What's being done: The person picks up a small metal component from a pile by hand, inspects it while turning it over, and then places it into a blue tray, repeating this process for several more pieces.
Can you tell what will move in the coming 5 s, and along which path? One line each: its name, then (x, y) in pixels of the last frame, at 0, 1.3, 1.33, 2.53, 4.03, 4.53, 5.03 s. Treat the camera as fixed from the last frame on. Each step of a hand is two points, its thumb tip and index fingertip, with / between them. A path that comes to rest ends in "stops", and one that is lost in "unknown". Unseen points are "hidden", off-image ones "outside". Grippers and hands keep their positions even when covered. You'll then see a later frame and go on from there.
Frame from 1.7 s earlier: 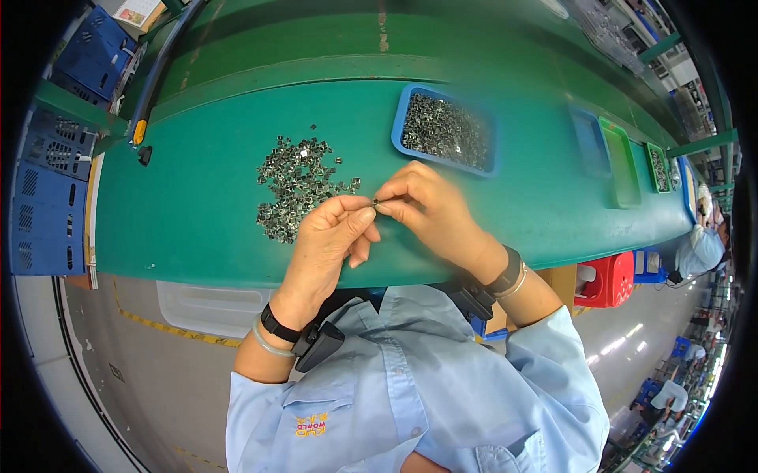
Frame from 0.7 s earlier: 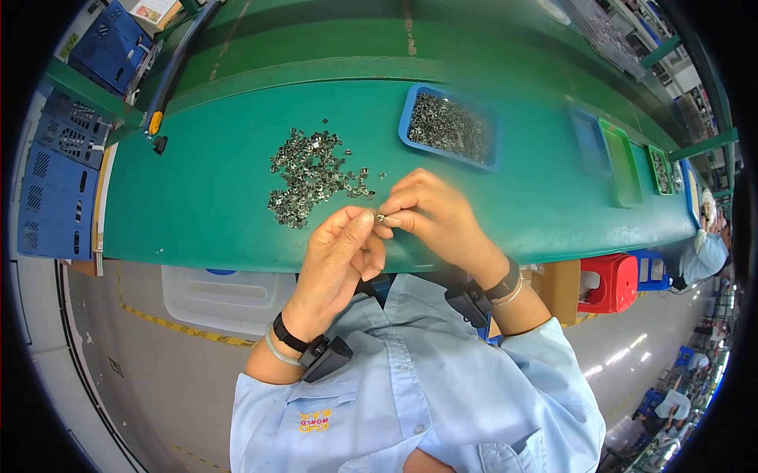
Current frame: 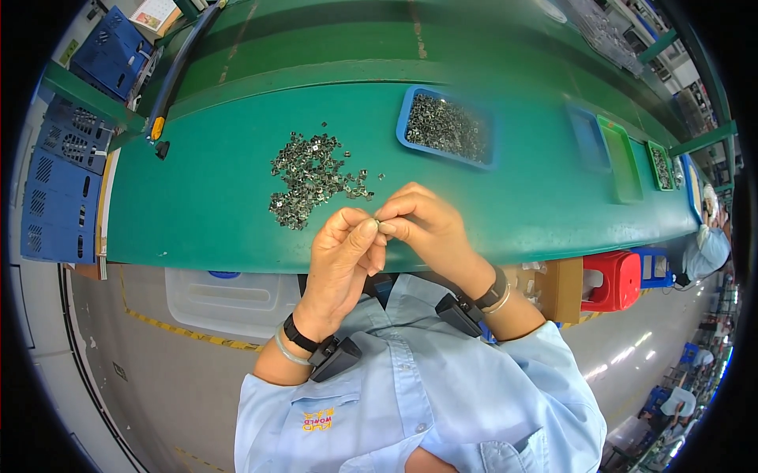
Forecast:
small metal component: (381, 176) (381, 176) (381, 176) (379, 178) (379, 223) (385, 222) (385, 226)
left hand: (368, 222)/(373, 227) (365, 227)/(369, 236) (363, 226)/(369, 236) (351, 220)/(362, 223) (367, 221)/(382, 226) (367, 221)/(382, 224) (372, 225)/(377, 228)
right hand: (381, 230)/(383, 219) (384, 237)/(382, 229) (385, 236)/(383, 229) (391, 187)/(388, 177) (388, 233)/(391, 218) (393, 225)/(391, 217) (389, 233)/(394, 224)

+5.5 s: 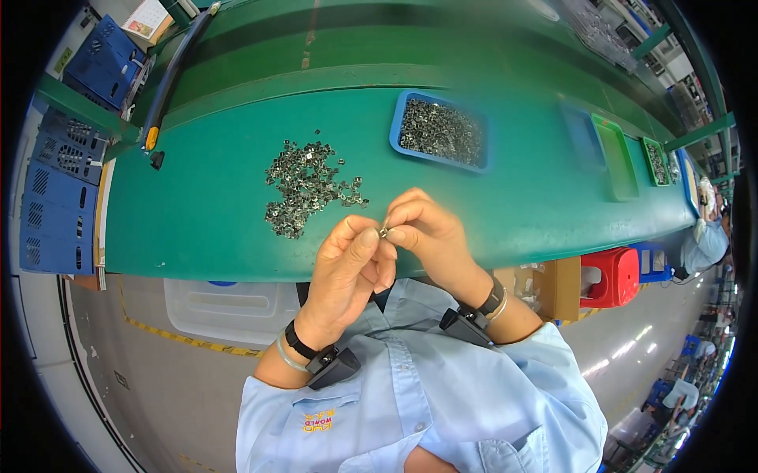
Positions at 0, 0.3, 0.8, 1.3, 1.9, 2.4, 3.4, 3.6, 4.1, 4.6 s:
small metal component: (384, 233) (385, 236) (377, 248) (381, 249) (383, 246) (381, 243) hidden hidden hidden hidden
small metal component: hidden hidden hidden hidden hidden hidden hidden hidden (372, 183) (379, 198)
right hand: (388, 236)/(389, 228) (390, 237)/(389, 231) (379, 250)/(383, 243) (383, 252)/(387, 243) (386, 249)/(385, 240) (384, 246)/(386, 240) (450, 146)/(449, 139) (408, 160)/(405, 151) (380, 191)/(375, 178) (390, 207)/(386, 190)

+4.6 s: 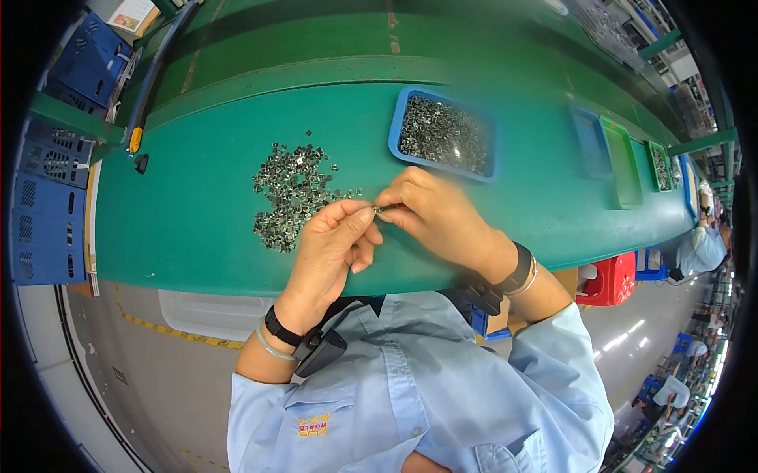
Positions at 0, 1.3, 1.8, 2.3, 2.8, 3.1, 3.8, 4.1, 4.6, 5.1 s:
small metal component: (377, 209) (375, 237) (372, 244) (375, 247) (377, 249) (378, 253) (377, 257) (377, 261) (380, 258) (377, 269)
left hand: (365, 210)/(373, 210) (358, 231)/(374, 236) (355, 244)/(374, 243) (365, 249)/(376, 241) (367, 251)/(377, 244) (366, 251)/(375, 251) (365, 255)/(368, 257) (367, 259)/(365, 264) (367, 254)/(371, 260) (360, 263)/(366, 267)
right hand: (388, 219)/(384, 201) (389, 241)/(387, 228) (383, 246)/(383, 235) (383, 252)/(385, 239) (387, 255)/(389, 241) (387, 258)/(387, 247) (385, 262)/(383, 250) (381, 268)/(383, 258) (389, 261)/(390, 253) (381, 271)/(385, 264)

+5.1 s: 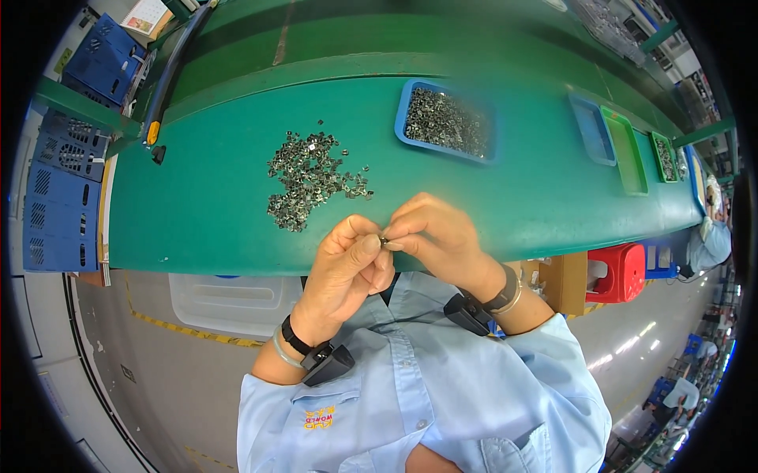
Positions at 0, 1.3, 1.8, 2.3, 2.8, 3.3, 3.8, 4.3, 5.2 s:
small metal component: hidden hidden hidden hidden hidden (365, 179) (388, 219) (391, 225) (390, 238)
left hand: (368, 233)/(374, 239) (371, 229)/(378, 234) (368, 234)/(378, 231) (369, 233)/(379, 231) (355, 229)/(366, 223) (350, 222)/(364, 218) (372, 216)/(389, 218) (379, 223)/(389, 224) (379, 234)/(386, 241)
right hand: (388, 243)/(392, 235) (388, 238)/(390, 227) (387, 237)/(389, 226) (387, 237)/(390, 229) (436, 132)/(436, 120) (375, 185)/(375, 173) (395, 227)/(396, 212) (400, 232)/(402, 218) (397, 244)/(399, 233)

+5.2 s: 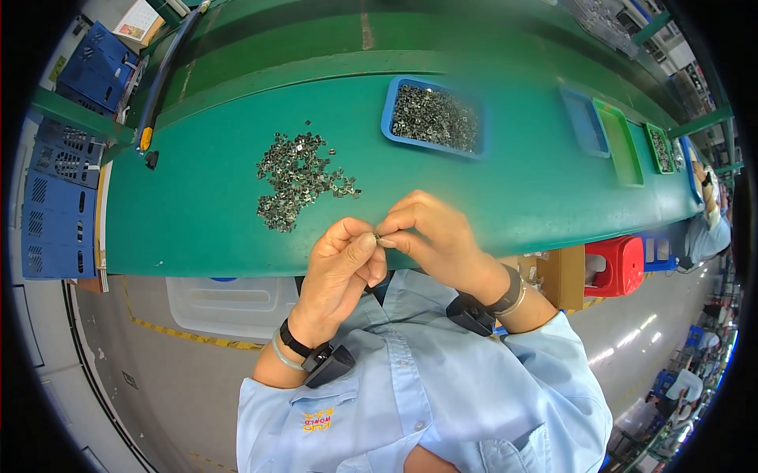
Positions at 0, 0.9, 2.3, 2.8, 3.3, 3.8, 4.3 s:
small metal component: (377, 236) (377, 242) (382, 233) (400, 198) hidden hidden hidden
small metal component: (358, 190) (358, 190) (358, 190) (358, 190) (358, 190) (367, 202) (381, 198)
left hand: (366, 233)/(373, 240) (361, 238)/(368, 240) (369, 228)/(375, 232) (374, 223)/(382, 224) (340, 237)/(349, 234) (357, 206)/(373, 204) (356, 193)/(369, 189)

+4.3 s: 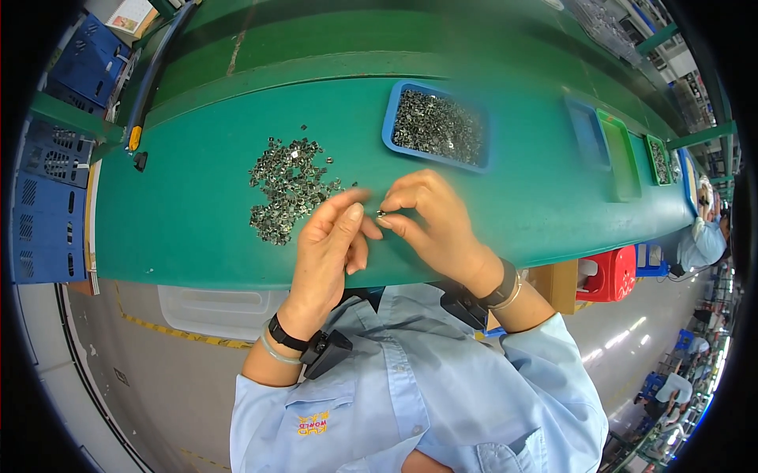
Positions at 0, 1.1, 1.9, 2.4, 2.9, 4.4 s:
small metal component: (381, 213) (376, 242) (377, 245) (378, 253) (376, 257) hidden
left hand: (355, 207)/(369, 201) (361, 239)/(371, 242) (360, 240)/(366, 244) (359, 250)/(368, 254) (359, 249)/(365, 255) (336, 236)/(348, 239)
right hand: (385, 222)/(391, 204) (383, 244)/(382, 235) (381, 249)/(385, 240) (380, 258)/(386, 251) (379, 259)/(382, 253) (369, 177)/(370, 165)

